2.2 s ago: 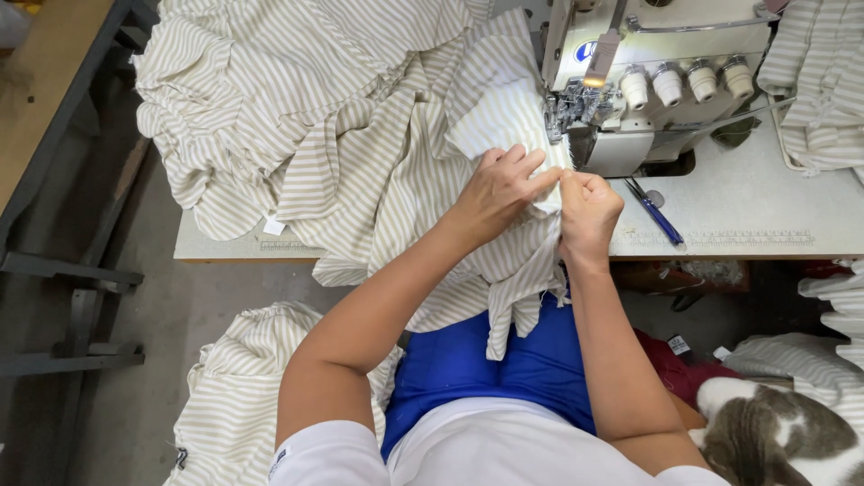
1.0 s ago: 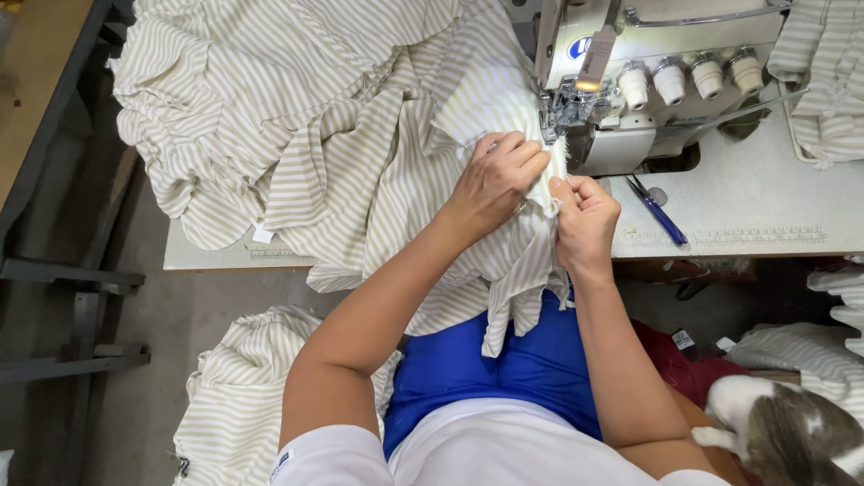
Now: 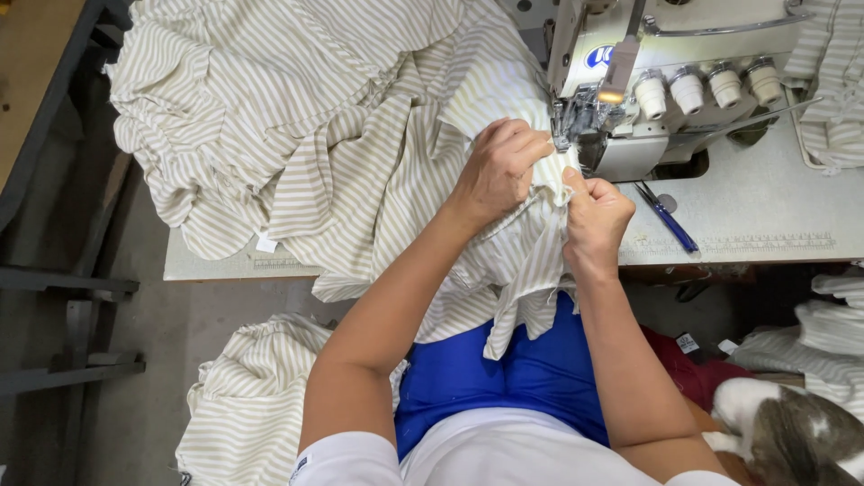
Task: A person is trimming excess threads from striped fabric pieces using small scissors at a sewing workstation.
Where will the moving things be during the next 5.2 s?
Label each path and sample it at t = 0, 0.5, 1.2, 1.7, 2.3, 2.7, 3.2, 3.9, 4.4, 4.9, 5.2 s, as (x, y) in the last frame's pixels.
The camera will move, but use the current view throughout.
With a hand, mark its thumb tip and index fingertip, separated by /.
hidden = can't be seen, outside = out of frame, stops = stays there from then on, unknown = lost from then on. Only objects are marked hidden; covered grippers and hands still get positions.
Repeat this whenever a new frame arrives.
beige and white striped garment: (443, 182) (460, 194) (479, 220) (486, 215) (468, 210) (466, 210) (469, 203) stops
left hand: (532, 150)/(549, 154) (424, 261)/(408, 250) (388, 102)/(390, 115) (504, 183)/(507, 175) (538, 179)/(544, 179) (547, 192)/(552, 190) (552, 183)/(545, 182) stops
right hand: (570, 169)/(568, 195) (567, 171)/(566, 196) (551, 343)/(541, 329) (583, 289)/(592, 284) (557, 202)/(564, 205) (557, 206)/(562, 210) (586, 188)/(584, 187) (561, 198)/(570, 199) (561, 194)/(572, 187) (569, 195)/(576, 194) (559, 203)/(555, 211)

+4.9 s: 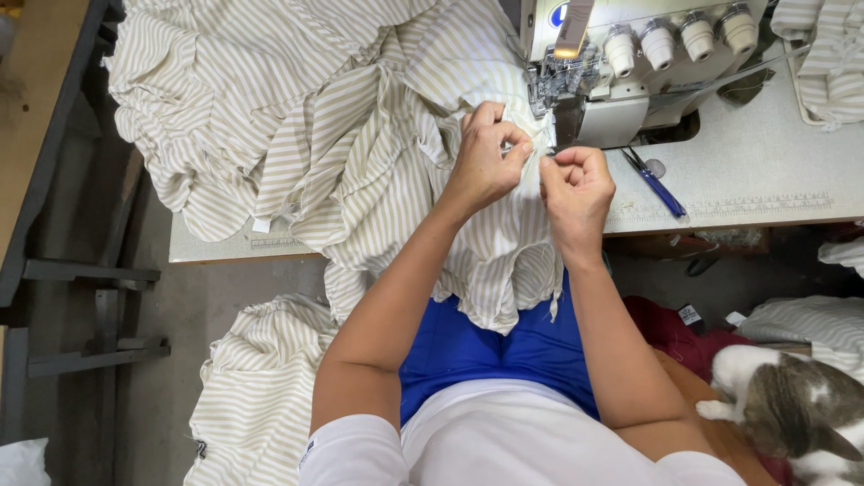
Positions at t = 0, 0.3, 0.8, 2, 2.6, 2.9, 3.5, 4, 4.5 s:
beige and white striped garment: (445, 169) (447, 168) (450, 162) (453, 150) (446, 150) (450, 149) (451, 156) stops
left hand: (528, 152)/(525, 152) (532, 153)/(526, 153) (540, 151)/(532, 154) (536, 136)/(527, 146) (526, 134)/(525, 144) (532, 140)/(529, 141) (538, 141)/(536, 141) (538, 135)/(540, 136) (539, 137)/(531, 119)
right hand: (546, 160)/(552, 159) (535, 168)/(531, 177) (540, 179)/(543, 187) (534, 174)/(530, 177) (540, 148)/(550, 137) (544, 180)/(554, 171) (541, 163)/(539, 178) stops

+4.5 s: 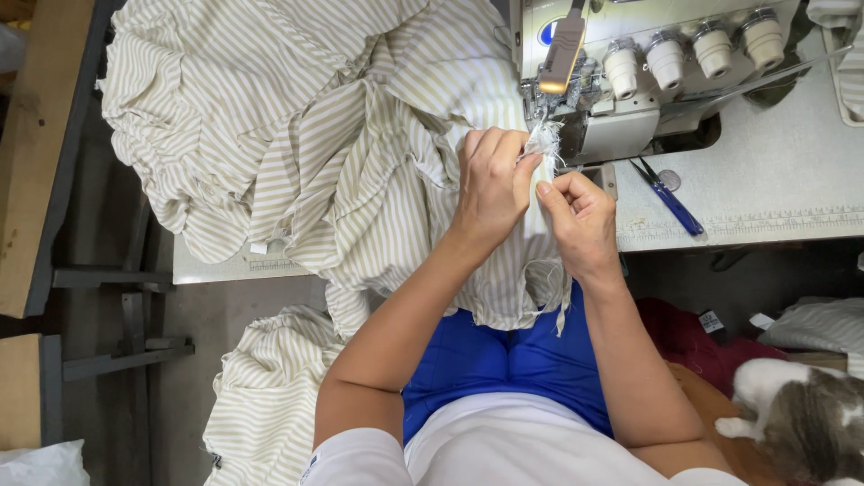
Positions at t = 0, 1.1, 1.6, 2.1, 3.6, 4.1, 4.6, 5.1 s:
beige and white striped garment: (443, 182) (436, 175) (435, 175) (433, 173) (430, 164) (428, 167) (447, 179) (430, 178)
left hand: (538, 159)/(528, 140) (532, 152)/(535, 150) (528, 157)/(533, 150) (526, 158)/(535, 151) (526, 163)/(532, 153) (525, 169)/(536, 146) (390, 230)/(386, 238) (388, 143)/(375, 127)
right hand: (542, 181)/(540, 198) (545, 172)/(541, 195) (544, 174)/(540, 193) (549, 167)/(544, 190) (544, 166)/(542, 195) (545, 169)/(543, 193) (543, 178)/(543, 201) (521, 228)/(525, 243)

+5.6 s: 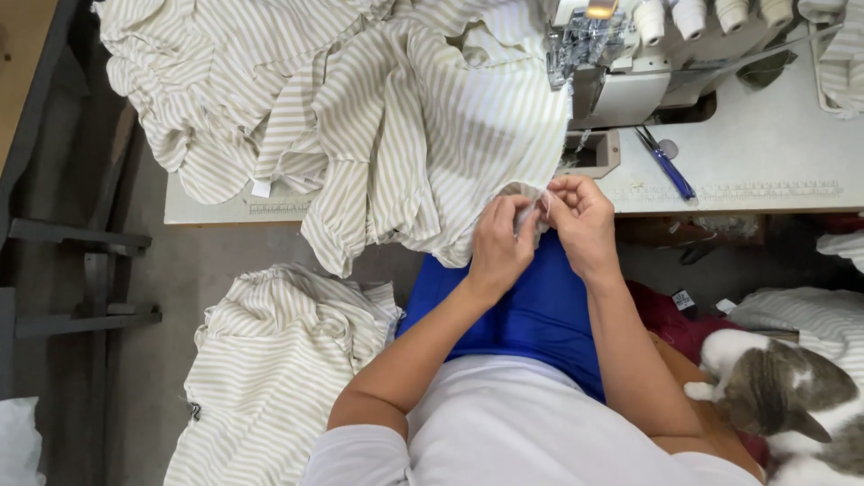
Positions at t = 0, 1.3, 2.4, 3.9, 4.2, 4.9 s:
left hand: (539, 209)/(530, 202) (549, 192)/(548, 181) (558, 209)/(555, 176) (478, 120)/(460, 118) (468, 123)/(459, 121) (469, 117)/(488, 94)
right hand: (550, 193)/(550, 184) (552, 193)/(552, 186) (558, 190)/(555, 181) (543, 179)/(546, 181) (546, 179)/(548, 184) (557, 168)/(556, 171)

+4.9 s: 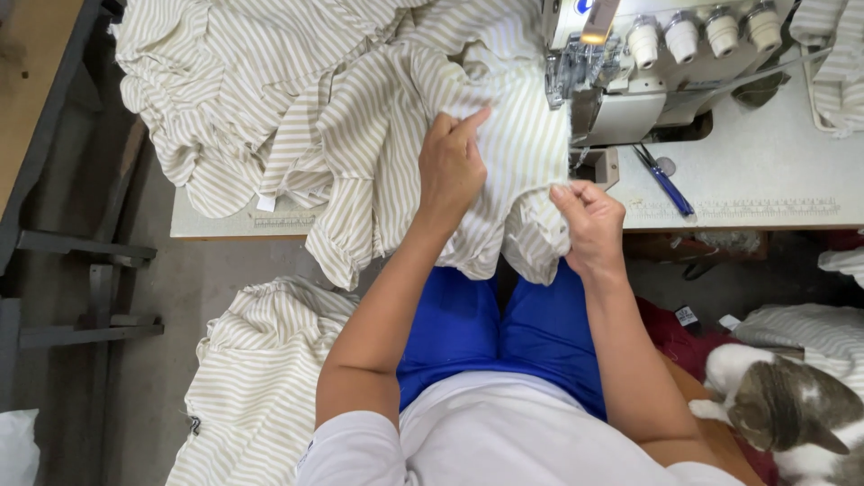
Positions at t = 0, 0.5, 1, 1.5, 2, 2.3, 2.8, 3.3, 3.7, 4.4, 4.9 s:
left hand: (469, 136)/(487, 114) (547, 149)/(557, 127) (555, 144)/(566, 116) (550, 142)/(560, 118) (544, 155)/(559, 142) (544, 156)/(559, 141) (540, 147)/(556, 129) (539, 149)/(557, 126) (536, 150)/(559, 125) (543, 141)/(563, 116) (544, 140)/(562, 113)
right hand: (555, 185)/(554, 188) (557, 161)/(557, 168) (554, 161)/(552, 168) (556, 147)/(554, 158) (560, 150)/(552, 156) (560, 154)/(550, 148) (552, 155)/(548, 146) (550, 158)/(545, 151) (549, 157)/(544, 148) (554, 152)/(548, 151) (551, 153)/(546, 163)

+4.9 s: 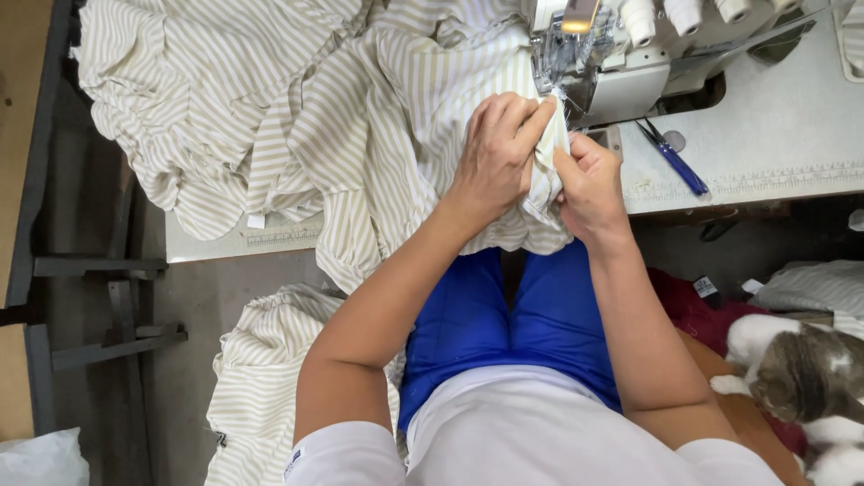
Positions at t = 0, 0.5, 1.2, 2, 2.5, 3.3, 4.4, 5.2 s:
beige and white striped garment: (435, 132) (438, 131) (438, 128) (422, 129) (403, 145) (440, 126) (442, 133) (439, 124)
left hand: (536, 134)/(553, 103) (534, 136)/(553, 98) (539, 136)/(558, 93) (539, 142)/(559, 100) (499, 164)/(489, 114) (458, 158)/(459, 143) (534, 182)/(551, 179) (555, 174)/(550, 170)
right hand: (545, 146)/(541, 158) (546, 145)/(544, 161) (548, 145)/(546, 162) (553, 156)/(540, 153) (544, 180)/(537, 166) (528, 181)/(533, 172) (541, 171)/(540, 160) (552, 185)/(552, 185)

